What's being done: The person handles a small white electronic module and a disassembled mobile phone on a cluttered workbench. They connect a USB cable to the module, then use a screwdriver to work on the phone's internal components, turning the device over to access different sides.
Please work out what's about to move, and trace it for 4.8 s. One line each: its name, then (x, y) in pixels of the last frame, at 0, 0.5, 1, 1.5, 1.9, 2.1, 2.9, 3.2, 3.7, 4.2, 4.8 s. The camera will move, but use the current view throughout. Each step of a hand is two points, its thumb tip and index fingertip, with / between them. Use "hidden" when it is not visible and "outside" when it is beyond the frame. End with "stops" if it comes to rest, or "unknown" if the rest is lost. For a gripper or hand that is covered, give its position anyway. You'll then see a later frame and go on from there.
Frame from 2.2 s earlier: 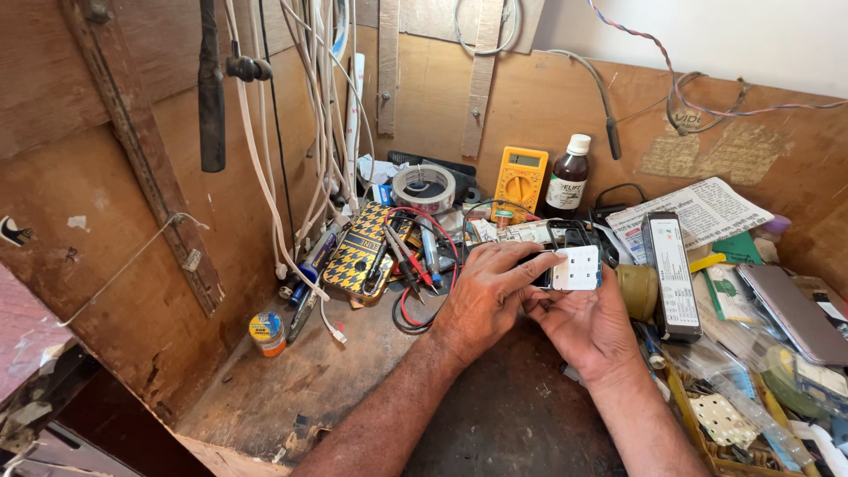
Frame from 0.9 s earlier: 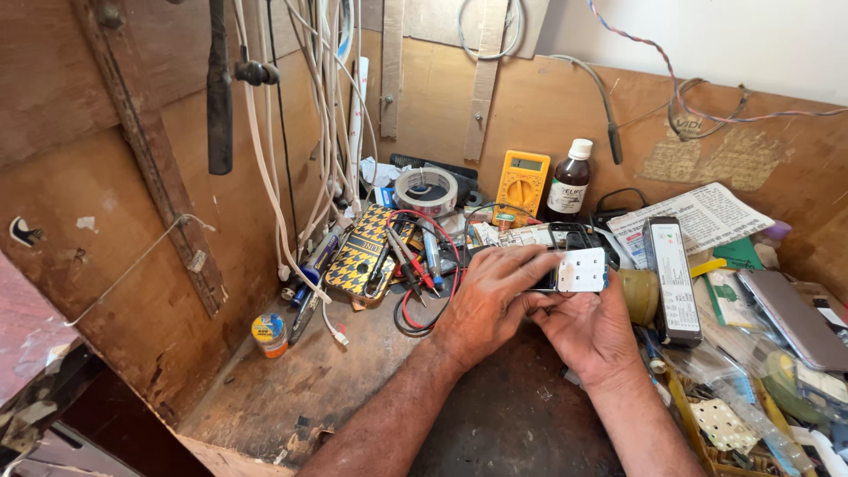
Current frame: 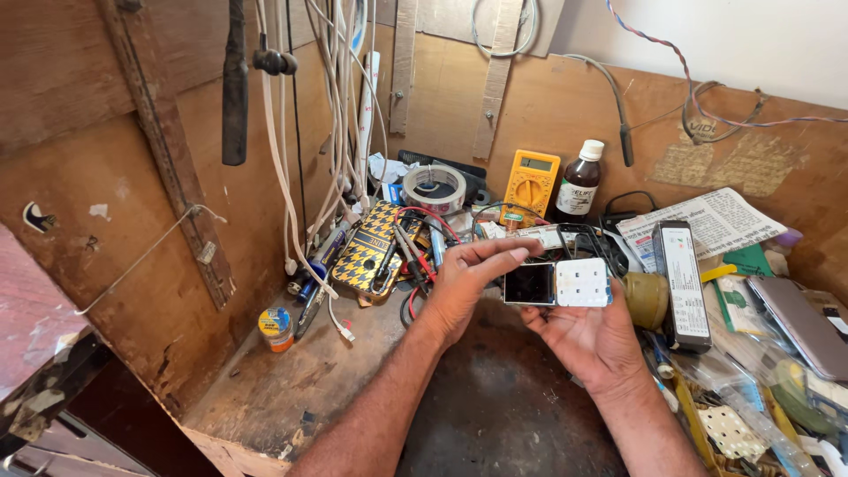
phone circuit board with screen and white keypad: (556, 284) (540, 291) (537, 291) stops
left hand: (519, 255)/(532, 245) (530, 274)/(546, 264) (532, 274)/(545, 266) (533, 274)/(543, 267) stops
right hand: (611, 272)/(561, 256) (582, 272)/(542, 266) (579, 272)/(534, 264) (578, 273)/(532, 265) stops

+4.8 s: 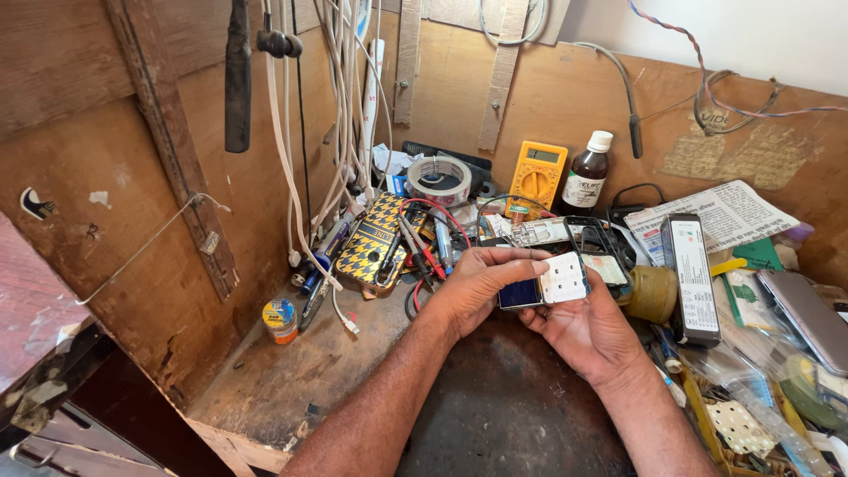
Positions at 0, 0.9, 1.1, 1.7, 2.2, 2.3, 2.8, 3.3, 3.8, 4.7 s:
phone circuit board with screen and white keypad: (542, 282) (553, 280) (558, 279) (592, 268) (596, 265) (596, 264) (595, 266) (594, 266) (591, 267) (550, 283)
left hand: (539, 266)/(547, 260) (454, 205)/(491, 214) (450, 206)/(486, 216) (496, 222)/(507, 228) (547, 287)/(550, 233) (547, 287)/(550, 234) (547, 288)/(548, 236) (546, 288)/(547, 238) (542, 271)/(539, 229) (544, 267)/(555, 259)
right hand: (583, 263)/(545, 259) (602, 264)/(555, 253) (608, 262)/(563, 252) (645, 255)/(593, 239) (656, 253)/(593, 240) (656, 254)/(594, 237) (652, 252)/(591, 240) (650, 252)/(594, 241) (648, 250)/(594, 241) (592, 264)/(552, 257)

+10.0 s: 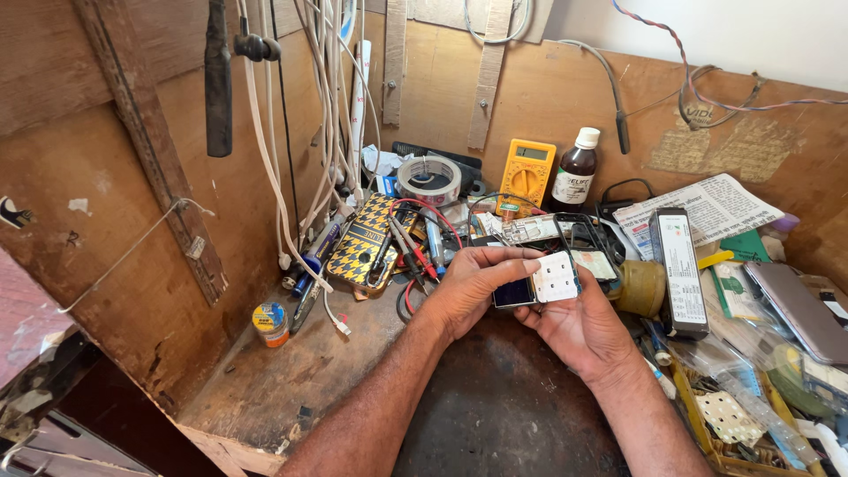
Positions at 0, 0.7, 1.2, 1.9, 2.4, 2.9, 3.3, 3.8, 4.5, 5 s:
phone circuit board with screen and white keypad: (535, 282) (537, 280) (547, 276) (547, 275) (549, 272) (549, 272) (552, 270) (550, 265) (512, 254) (484, 237)
left hand: (529, 264)/(539, 260) (480, 213)/(511, 222) (446, 208)/(488, 219) (448, 208)/(487, 219) (449, 209)/(488, 220) (453, 209)/(489, 221) (542, 268)/(529, 244) (554, 296)/(544, 238) (513, 238)/(504, 221) (462, 224)/(493, 221)
right hand: (574, 261)/(539, 257) (580, 260)/(545, 250) (598, 261)/(552, 246) (595, 257)/(553, 246) (596, 256)/(555, 246) (596, 253)/(557, 245) (602, 258)/(563, 250) (596, 248)/(563, 245) (561, 263)/(525, 276) (507, 312)/(504, 289)

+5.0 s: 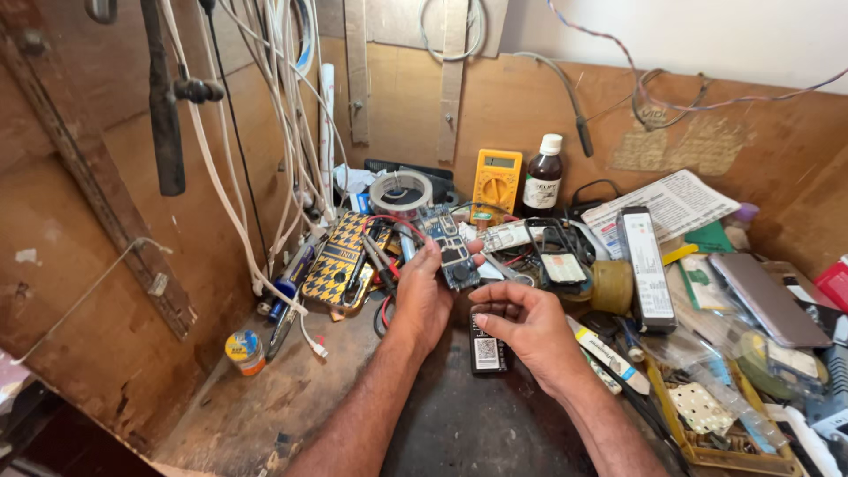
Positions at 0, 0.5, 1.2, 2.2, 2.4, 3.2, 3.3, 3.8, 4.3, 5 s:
phone circuit board with screen and white keypad: (450, 249) (460, 260) (416, 249) (489, 278) (494, 278) (471, 301) (469, 304) hidden hidden (475, 306)
black phone battery with QR label: (486, 343) (583, 347) (589, 355) stops
left hand: (428, 238)/(458, 232) (460, 254)/(476, 242) (389, 235)/(422, 226) (434, 233)/(513, 256) (440, 235)/(503, 250) (437, 255)/(435, 224) (447, 263)/(457, 222) (497, 272)/(521, 259) (464, 254)/(490, 271) (487, 279)/(449, 260)
right hand: (476, 321)/(472, 299) (596, 323)/(595, 307) (493, 296)/(496, 286) (463, 309)/(503, 284) (477, 309)/(515, 283) (463, 324)/(501, 290) (484, 297)/(514, 282) (522, 213)/(488, 192) (399, 270)/(444, 197) (520, 330)/(552, 323)

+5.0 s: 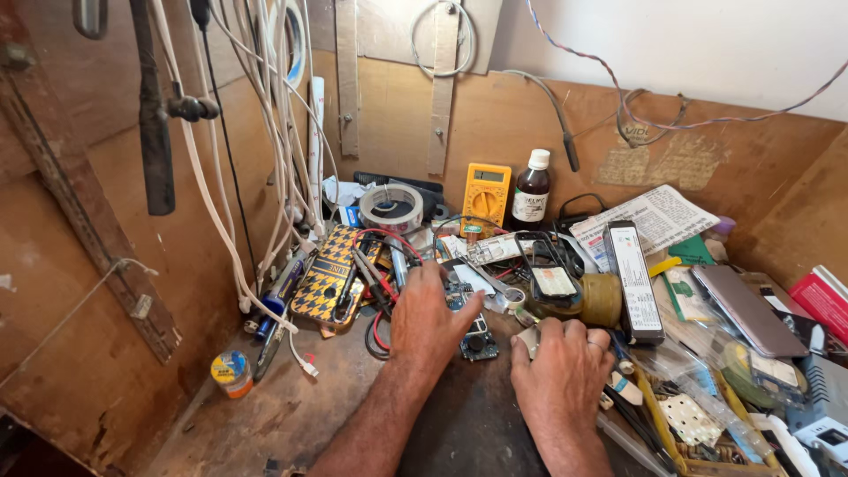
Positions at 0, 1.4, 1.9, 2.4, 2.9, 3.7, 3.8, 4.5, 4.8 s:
phone circuit board with screen and white keypad: (469, 322) (448, 285) (436, 297) (438, 298) (447, 301) (465, 281) stops
small silver metal shield plate: (529, 341) (532, 314) (508, 315) (501, 332) (495, 348) (480, 290) (474, 290) (477, 298) (474, 298)
left hand: (480, 294)/(442, 275) (436, 261)/(451, 258) (394, 262)/(433, 255) (410, 266)/(434, 262) (430, 270)/(444, 260) (449, 279)/(456, 251) (451, 281)/(457, 253) (455, 284)/(461, 253) (458, 286)/(463, 254)
right hand: (513, 345)/(545, 337) (531, 309)/(536, 304) (512, 308)/(510, 294) (481, 338)/(481, 327) (486, 351)/(496, 329) (470, 304)/(485, 274) (468, 305)/(481, 276) (473, 313)/(484, 288) (472, 316)/(484, 289)

